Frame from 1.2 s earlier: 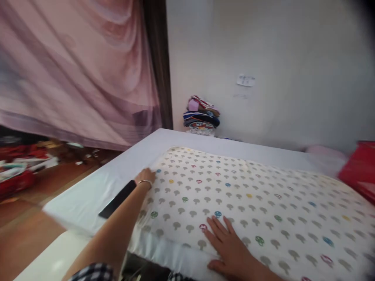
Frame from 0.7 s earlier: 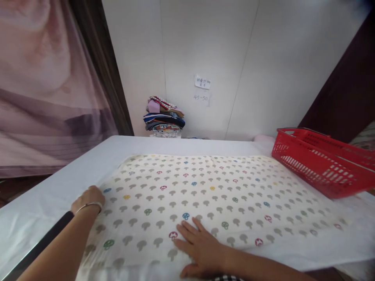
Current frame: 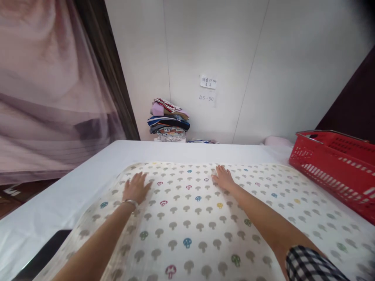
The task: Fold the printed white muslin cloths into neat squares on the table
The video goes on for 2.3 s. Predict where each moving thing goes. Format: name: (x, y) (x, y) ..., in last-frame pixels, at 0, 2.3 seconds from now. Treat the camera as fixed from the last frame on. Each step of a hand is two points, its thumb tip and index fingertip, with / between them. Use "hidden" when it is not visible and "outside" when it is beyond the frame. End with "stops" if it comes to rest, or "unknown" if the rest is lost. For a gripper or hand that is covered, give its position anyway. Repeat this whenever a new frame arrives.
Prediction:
right hand: (213, 176)/(217, 168) (249, 163)/(247, 163)

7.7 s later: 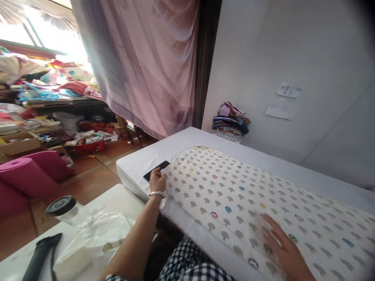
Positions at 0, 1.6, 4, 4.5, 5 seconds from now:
white mushroom-print muslin cloth: (258, 207) (338, 242) (373, 266) outside (313, 204)
left hand: (163, 175)/(159, 168) (261, 248)/(284, 242) (283, 264)/(278, 248) (315, 277)/(307, 268) (233, 131)/(243, 135)

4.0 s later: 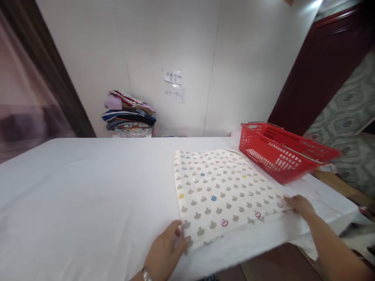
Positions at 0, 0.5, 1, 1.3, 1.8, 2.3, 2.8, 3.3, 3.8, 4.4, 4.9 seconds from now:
white mushroom-print muslin cloth: (224, 187) (227, 186) (176, 180) (160, 165) (133, 153) (136, 185) (136, 190) (142, 191) (147, 192) (144, 191) (142, 191)
left hand: (185, 239)/(183, 226) (200, 229)/(200, 223) outside/(7, 148) (55, 97)/(65, 96) (49, 172)/(50, 169) (30, 251)/(25, 249) (47, 238)/(43, 226) (81, 227)/(75, 214) (152, 173)/(151, 169) (156, 158)/(159, 159) (156, 157)/(159, 157)

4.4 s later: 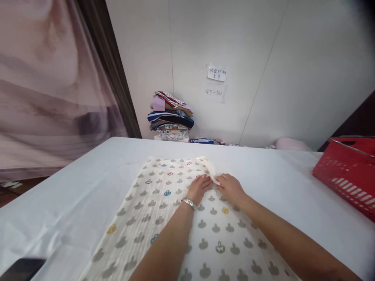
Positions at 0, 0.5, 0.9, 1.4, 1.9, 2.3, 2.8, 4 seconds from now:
right hand: (220, 185)/(217, 182) (218, 182)/(218, 182) (235, 165)/(234, 166) (215, 176)/(214, 175) (226, 163)/(224, 163) (224, 166)/(222, 166) (230, 165)/(230, 164) (233, 161)/(235, 160)

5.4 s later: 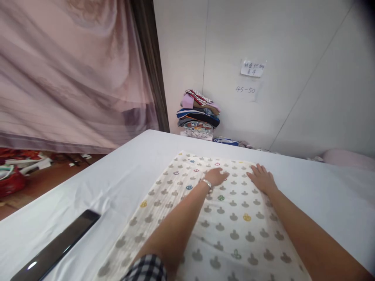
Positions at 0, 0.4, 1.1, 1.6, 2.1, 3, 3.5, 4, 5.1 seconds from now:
left hand: (229, 175)/(225, 172) (198, 162)/(195, 157) (192, 157)/(194, 157) (189, 157)/(193, 157) (187, 155)/(189, 153) (206, 167)/(203, 159) unknown
right hand: (249, 174)/(252, 167) (249, 174)/(251, 166) (238, 164)/(235, 163) (236, 165)/(235, 162) (237, 160)/(236, 160) (215, 167)/(217, 160) (235, 167)/(237, 160) (250, 183)/(252, 175) outside

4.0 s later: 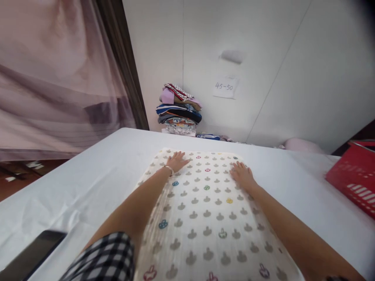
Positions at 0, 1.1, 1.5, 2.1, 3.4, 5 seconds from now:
white mushroom-print muslin cloth: (197, 205) (196, 214) (196, 211) (200, 203) (215, 229) (213, 222)
left hand: (188, 162)/(185, 155) outside/(211, 266) (210, 275)/(210, 254) outside/(201, 260) outside/(130, 259) (167, 162)/(163, 155)
right hand: (232, 173)/(234, 166) outside/(295, 256) (304, 275)/(294, 255) (289, 271)/(292, 273) (286, 270)/(279, 243) unknown

